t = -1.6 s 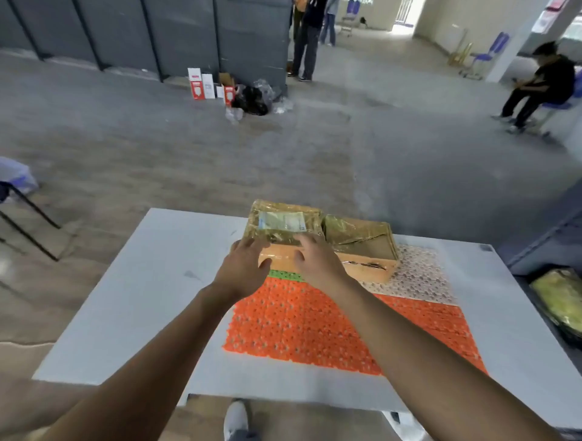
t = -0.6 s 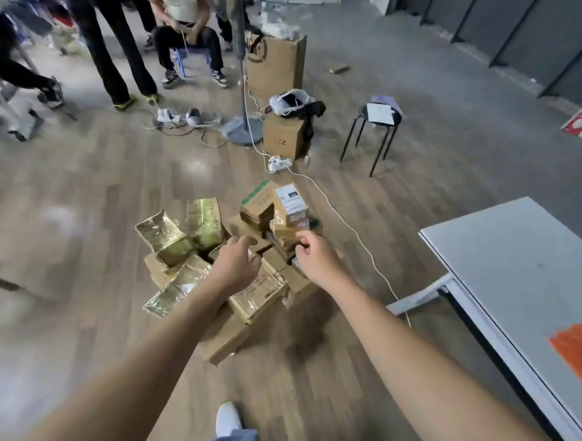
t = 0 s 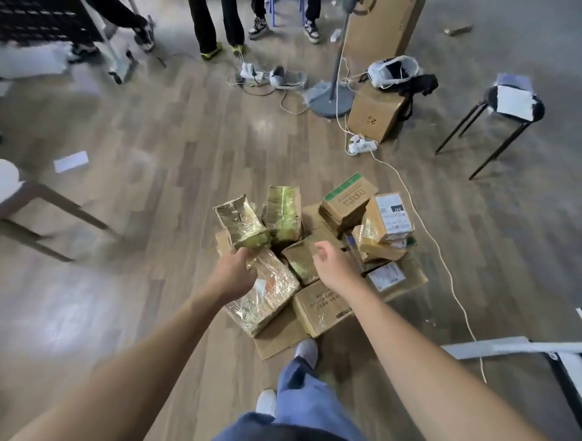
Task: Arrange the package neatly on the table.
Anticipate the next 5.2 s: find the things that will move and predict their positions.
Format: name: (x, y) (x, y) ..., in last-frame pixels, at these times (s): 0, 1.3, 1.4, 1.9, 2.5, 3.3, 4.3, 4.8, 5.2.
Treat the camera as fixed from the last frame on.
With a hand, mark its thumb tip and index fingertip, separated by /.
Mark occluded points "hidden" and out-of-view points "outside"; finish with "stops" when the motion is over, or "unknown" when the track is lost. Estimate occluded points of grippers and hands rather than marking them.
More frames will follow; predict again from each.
large crumpled box with red lettering: (262, 291) (252, 282) (252, 284) (250, 302) (300, 350) outside outside outside outside
left hand: (252, 268)/(252, 254) (245, 246)/(242, 263) (249, 253)/(243, 267) (225, 295)/(230, 296) (273, 302)/(276, 304) outside outside outside outside
right hand: (318, 252)/(315, 241) (275, 270)/(282, 262) (276, 276)/(283, 267) (276, 291)/(279, 281) (377, 344)/(385, 336) unknown

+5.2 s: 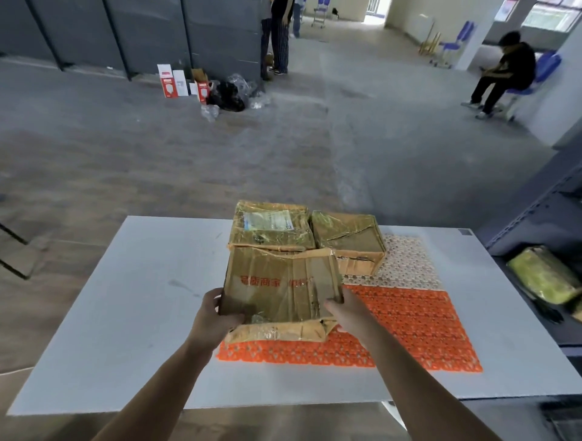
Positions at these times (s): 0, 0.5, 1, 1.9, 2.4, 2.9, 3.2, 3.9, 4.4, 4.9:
large crumpled box with red lettering: (281, 293) (277, 292) (273, 292) stops
left hand: (243, 319)/(229, 294) (223, 279)/(235, 297) (216, 283)/(232, 300) outside unknown
right hand: (323, 301)/(322, 296) (322, 294)/(323, 299) (316, 292)/(330, 289) outside/(197, 394) unknown

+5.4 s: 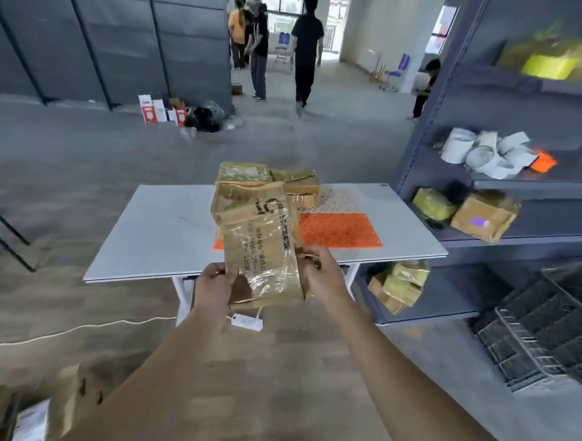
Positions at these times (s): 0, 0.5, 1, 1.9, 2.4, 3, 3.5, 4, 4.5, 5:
narrow box with black print and yellow tape: (261, 252) (325, 194) (328, 204) (298, 209) (302, 204) (303, 197) stops
left hand: (235, 274)/(235, 272) (295, 196)/(298, 190) (308, 168)/(307, 176) (291, 191)/(284, 188) (287, 184)/(283, 184) (298, 179)/(294, 183) (293, 165)/(293, 159) (288, 176)/(282, 167) (273, 170)/(267, 163) (272, 185)/(272, 171)
right hand: (306, 260)/(300, 252) (351, 175)/(345, 186) (340, 176)/(342, 187) (310, 190)/(313, 197) (311, 183)/(312, 183) (320, 190)/(312, 180) (320, 161)/(318, 163) (315, 169)/(314, 165) stops

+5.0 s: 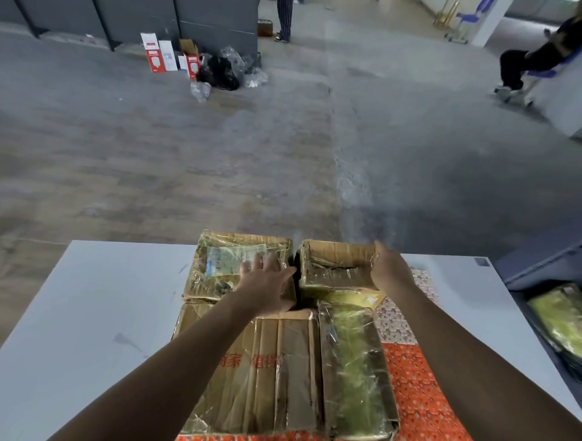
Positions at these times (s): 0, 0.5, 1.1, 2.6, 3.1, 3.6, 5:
large crumpled box with red lettering: (253, 368) (253, 368) (253, 368) (253, 368) (237, 369) stops
left hand: (292, 305)/(296, 263) (244, 254)/(236, 231) (221, 266)/(207, 275) (197, 273)/(200, 251) (208, 327)/(199, 304) (196, 320)/(193, 280) (191, 259)/(192, 257)
right hand: (385, 262)/(378, 239) (358, 262)/(360, 245) (350, 264)/(356, 245) (353, 268)/(360, 254) (285, 305)/(288, 296) (288, 312)/(280, 279) (288, 260)/(285, 245)

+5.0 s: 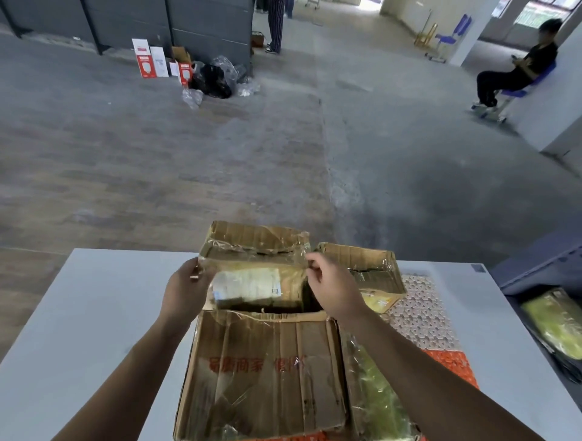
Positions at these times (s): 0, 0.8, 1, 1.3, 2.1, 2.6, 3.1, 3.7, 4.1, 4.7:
taped cardboard box with pale shipping label: (255, 269) (265, 271) stops
narrow box with black print and yellow tape: (375, 391) (375, 391) (375, 391) (375, 391) (375, 391) (375, 391) (370, 364) (360, 345) (365, 352) (363, 358)
left hand: (213, 267)/(212, 265) (230, 261)/(230, 258) (229, 264)/(229, 261) (246, 269)/(230, 261) (305, 284)/(300, 259) (314, 301)/(315, 272) outside/(439, 407) (384, 399)/(426, 372) (380, 369)/(381, 336) (311, 303)/(304, 276)
right hand: (310, 268)/(305, 253) (338, 257)/(333, 246) (374, 266)/(378, 257) (374, 268)/(383, 256) (389, 264)/(385, 250) (401, 267)/(383, 235) (403, 270)/(380, 241) (402, 271)/(380, 241) (389, 267)/(379, 242) (385, 272)/(378, 241)

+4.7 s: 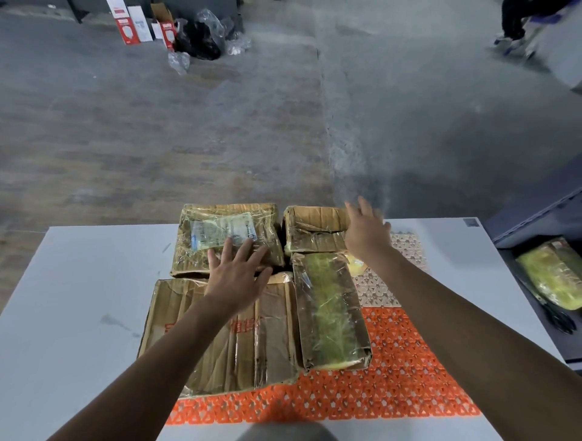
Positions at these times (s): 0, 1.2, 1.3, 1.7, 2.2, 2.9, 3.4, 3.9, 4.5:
left hand: (271, 267)/(266, 240) (180, 252)/(182, 253) (179, 252)/(187, 261) (167, 257)/(171, 261) (141, 369)/(125, 354) unknown
right hand: (355, 231)/(349, 199) (309, 268)/(317, 246) (309, 269)/(319, 246) (309, 267)/(319, 242) (261, 314)/(257, 280) outside unknown

